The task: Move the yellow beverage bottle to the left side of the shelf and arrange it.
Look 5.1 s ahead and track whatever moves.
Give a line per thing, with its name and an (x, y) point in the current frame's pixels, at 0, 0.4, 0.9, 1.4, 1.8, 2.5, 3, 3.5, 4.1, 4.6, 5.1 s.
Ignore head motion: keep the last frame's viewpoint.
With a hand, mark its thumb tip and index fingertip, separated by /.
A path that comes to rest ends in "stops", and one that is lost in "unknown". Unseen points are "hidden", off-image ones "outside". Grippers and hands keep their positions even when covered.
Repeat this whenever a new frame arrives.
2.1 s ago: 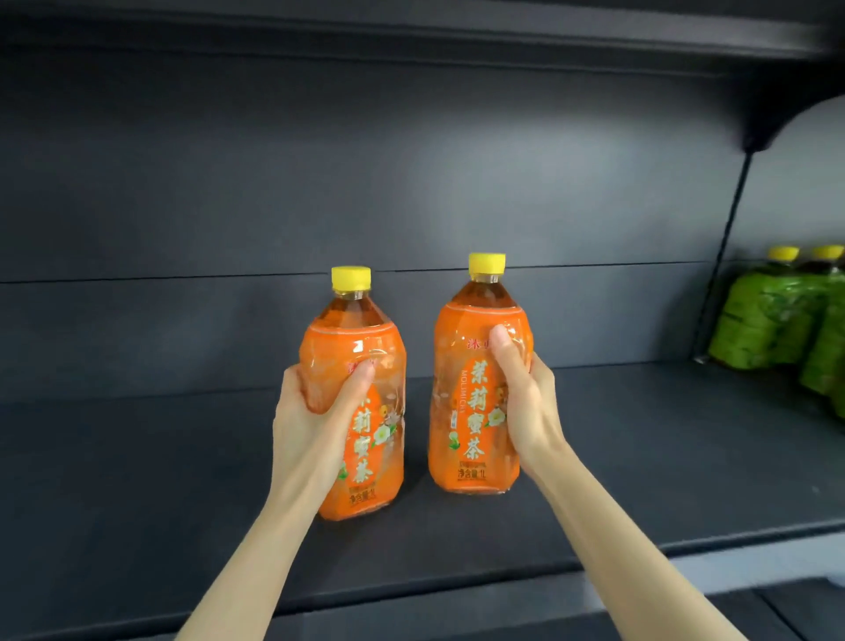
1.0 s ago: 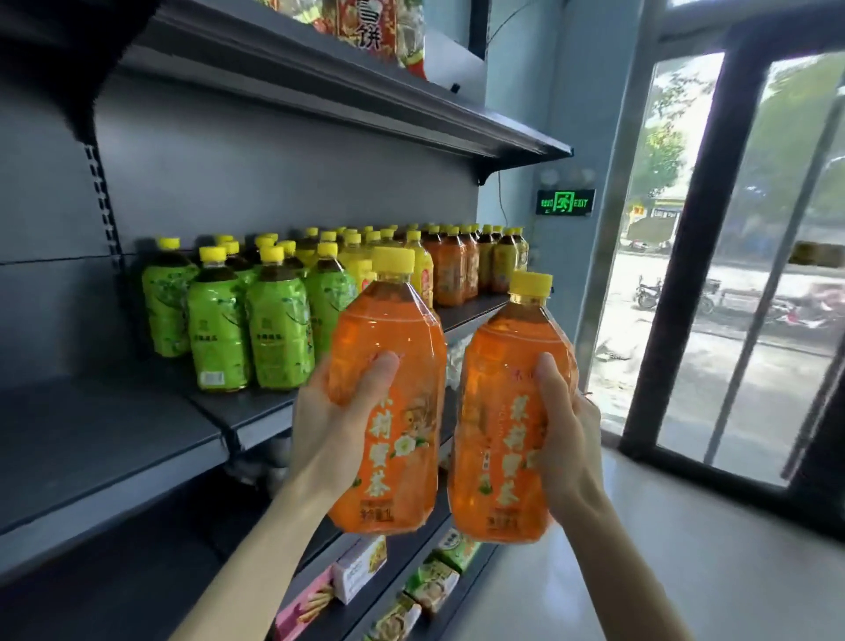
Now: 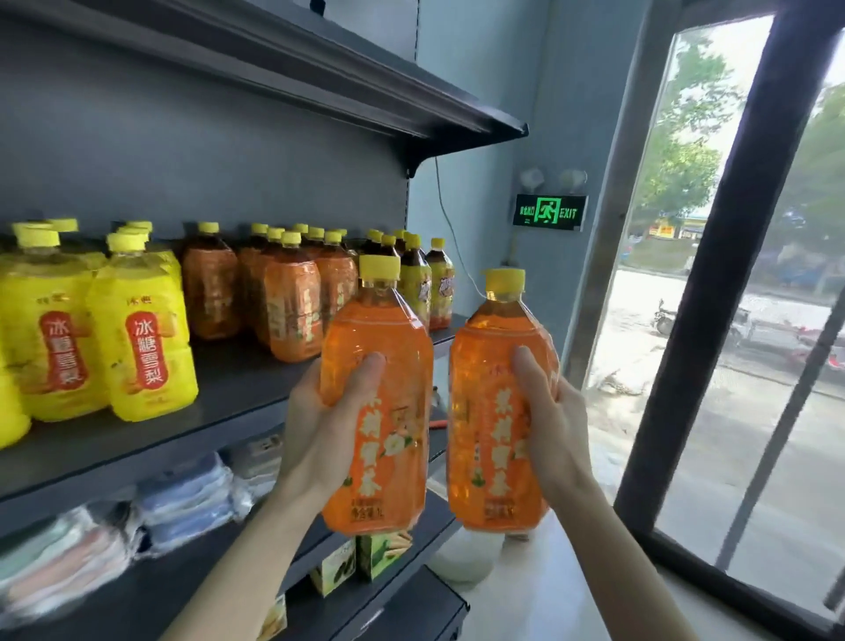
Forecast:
orange jasmine honey tea bottle: (376, 399) (334, 357) (269, 316) (243, 306) (239, 301) (248, 299) stops
orange jasmine honey tea bottle: (502, 404) (417, 353) (355, 306) (341, 299) (335, 303) (335, 302) (327, 303) stops
yellow-label iced tea bottle: (415, 280) (415, 280) (415, 280) (415, 280) (415, 280) (415, 280) (415, 280) (422, 286) (405, 288) (395, 289) (387, 290)
yellow-label iced tea bottle: (438, 284) (438, 284) (438, 284) (438, 284) (438, 284) (438, 284) (438, 284) (442, 282) (431, 284) (434, 283) (416, 285)
left hand: (376, 361)/(382, 352) (345, 322)/(321, 323) (285, 288)/(242, 292) (256, 287)/(201, 285) (247, 283)/(200, 281) (271, 314)/(236, 304) (391, 295)/(389, 295) (436, 285)/(398, 279) (422, 287)/(379, 274) (412, 289)/(369, 275) (406, 290)/(364, 284)
right hand: (521, 357)/(495, 370) (425, 315)/(408, 337) (362, 276)/(351, 290) (351, 274)/(343, 275) (350, 276)/(347, 281) (350, 282)/(351, 276) (424, 290)/(423, 290) (448, 279)/(453, 268) (438, 278)/(433, 274) (438, 279)/(433, 274) (421, 281)/(423, 277)

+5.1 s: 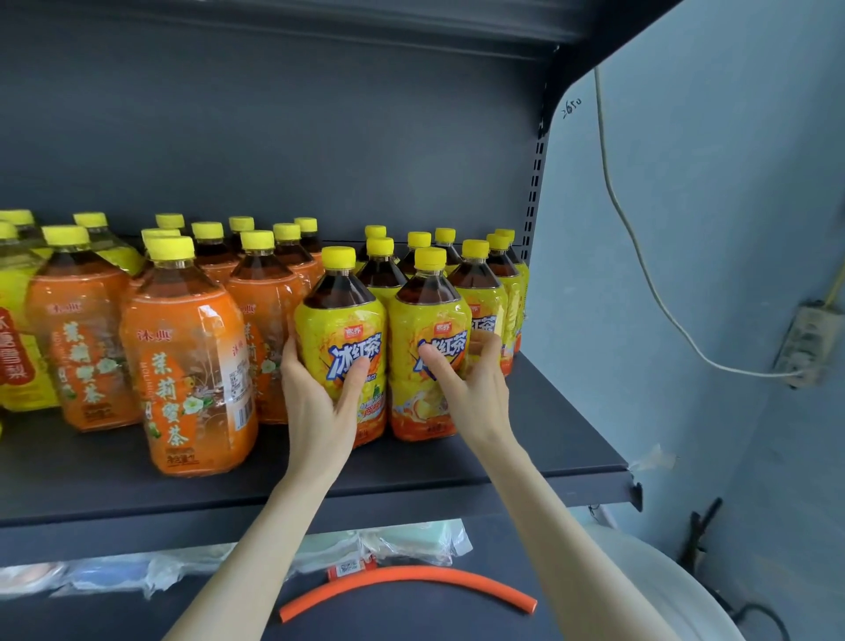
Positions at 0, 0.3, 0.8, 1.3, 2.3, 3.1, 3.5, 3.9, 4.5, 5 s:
yellow-label iced tea bottle: (481, 317) (481, 317) (496, 328) (542, 361) (509, 363) (535, 337) (533, 327) stops
left hand: (366, 359)/(302, 332) (367, 363)/(302, 333) (375, 368)/(300, 342) (540, 369)/(487, 348) (511, 364)/(452, 354) (524, 331)/(484, 319) (511, 297)/(514, 303) (504, 297)/(514, 300) (518, 304)/(505, 298) (523, 305)/(506, 296)
right hand: (421, 344)/(461, 330) (482, 315)/(510, 307) (492, 325)/(514, 307) (552, 359)/(537, 335) (501, 329)/(514, 306) (585, 305)/(542, 306) (569, 301)/(557, 306) (564, 306)/(527, 310) (557, 305)/(532, 302) (547, 307)/(529, 305)

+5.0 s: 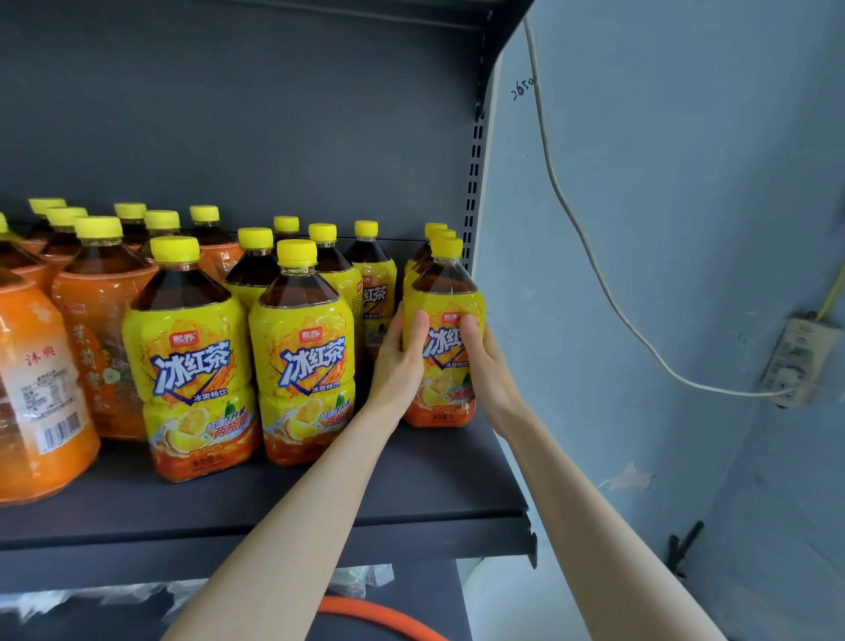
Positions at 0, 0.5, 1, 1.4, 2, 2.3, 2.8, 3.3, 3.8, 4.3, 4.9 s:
yellow-label iced tea bottle: (191, 362) (191, 362) (191, 362) (191, 362) (199, 360) (209, 364) (201, 363) (215, 357) (227, 351) (221, 350) (193, 352)
yellow-label iced tea bottle: (304, 354) (304, 354) (304, 354) (304, 354) (314, 356) (329, 351) (311, 341) (328, 341) (321, 347) (315, 359) (169, 404)
left hand: (422, 312)/(421, 300) (418, 309)/(408, 296) (408, 359)/(400, 337) (266, 388)/(218, 366) (217, 359)/(175, 331) (226, 364)/(183, 328) (212, 366)/(199, 326) (225, 360)/(217, 329) (236, 354)/(207, 315) (223, 355)/(185, 314) (151, 404)/(156, 348)
right hand: (457, 314)/(448, 311) (461, 319)/(453, 313) (462, 337)/(476, 313) (320, 369)/(356, 328) (299, 365)/(353, 337) (314, 353)/(364, 330) (294, 343)/(336, 322) (318, 344)/(361, 323) (308, 351)/(358, 325) (293, 368)/(364, 338) (199, 396)/(218, 377)

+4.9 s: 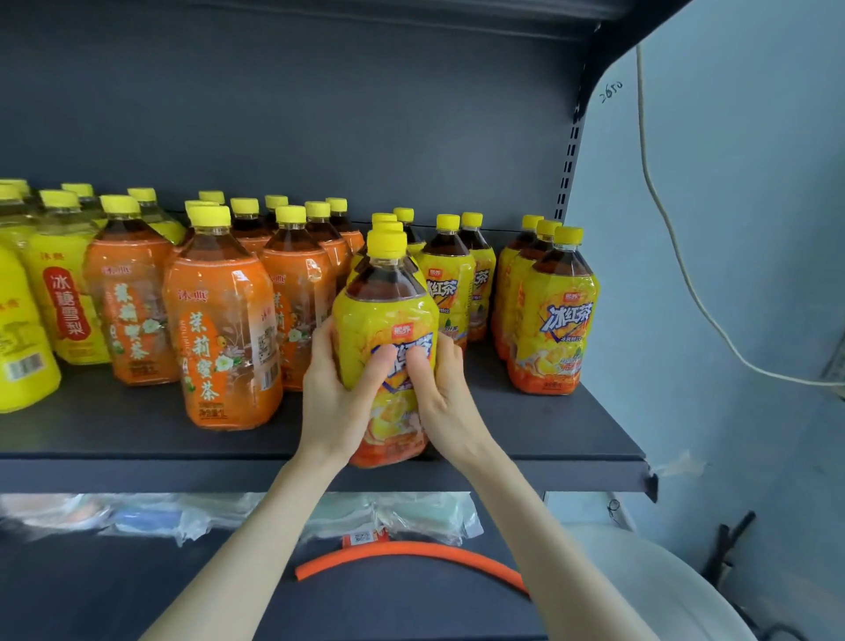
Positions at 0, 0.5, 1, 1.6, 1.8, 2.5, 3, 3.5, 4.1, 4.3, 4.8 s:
yellow-label iced tea bottle: (387, 349) (353, 341) (353, 340) (467, 347) (487, 330) (479, 311) stops
yellow-label iced tea bottle: (446, 284) (448, 288) (469, 294) (458, 261) stops
left hand: (387, 345)/(363, 308) (352, 330)/(323, 304) (352, 332)/(323, 303) (462, 343)/(431, 315) (479, 320)/(454, 297) (452, 281)/(453, 287) (473, 292)/(444, 287) (476, 293)/(454, 289) (471, 297)/(451, 290) stops
right hand: (410, 343)/(399, 335) (435, 309)/(475, 292) (458, 315)/(495, 299) (531, 315)/(502, 328) (502, 368)/(503, 340) (485, 353)/(501, 328) (493, 352)/(509, 328) (495, 354)/(504, 337) (493, 350)/(505, 331) stops

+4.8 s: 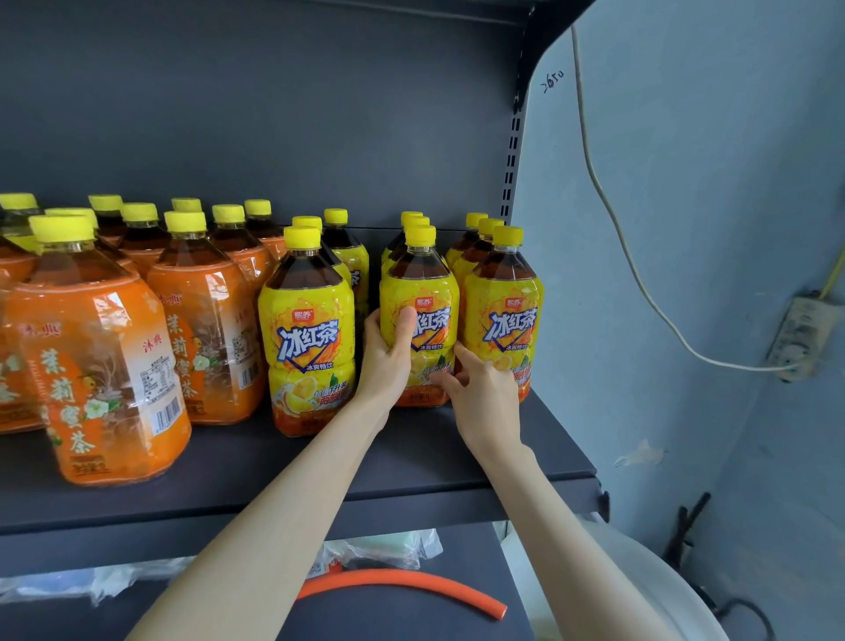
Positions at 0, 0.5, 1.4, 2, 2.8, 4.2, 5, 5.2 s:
yellow-label iced tea bottle: (308, 334) (308, 334) (301, 331) (299, 338) (301, 337) (320, 324) stops
yellow-label iced tea bottle: (337, 267) (337, 267) (286, 267) (284, 268) (293, 267) (304, 261) (306, 260) (311, 258)
left hand: (406, 306)/(388, 297) (348, 376)/(339, 360) (274, 301)/(300, 296) (272, 316)/(304, 310) (278, 322)/(303, 316) (318, 334)/(301, 297) (279, 279)/(316, 287) (281, 282)/(330, 291)
right hand: (433, 364)/(452, 336) (409, 369)/(407, 364) (295, 380)/(332, 322) (295, 389)/(328, 337) (300, 384)/(328, 337) (326, 388)/(360, 336) (328, 384)/(368, 328) (327, 383)/(367, 329)

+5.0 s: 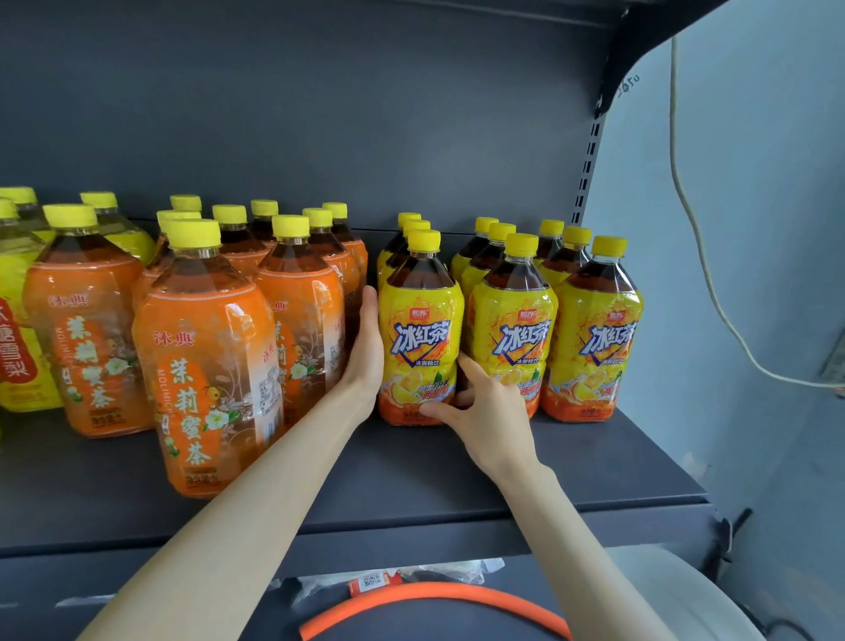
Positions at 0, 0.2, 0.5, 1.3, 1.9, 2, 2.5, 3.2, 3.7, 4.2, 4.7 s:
left hand: (373, 286)/(407, 294) (373, 289)/(416, 299) (366, 270)/(415, 286) (368, 273)/(417, 288) (385, 283)/(419, 294) (390, 287)/(421, 296) (403, 298)/(391, 280) (422, 311)/(405, 286) (393, 262)/(393, 257) (393, 265)/(390, 255) (390, 267)/(386, 255)

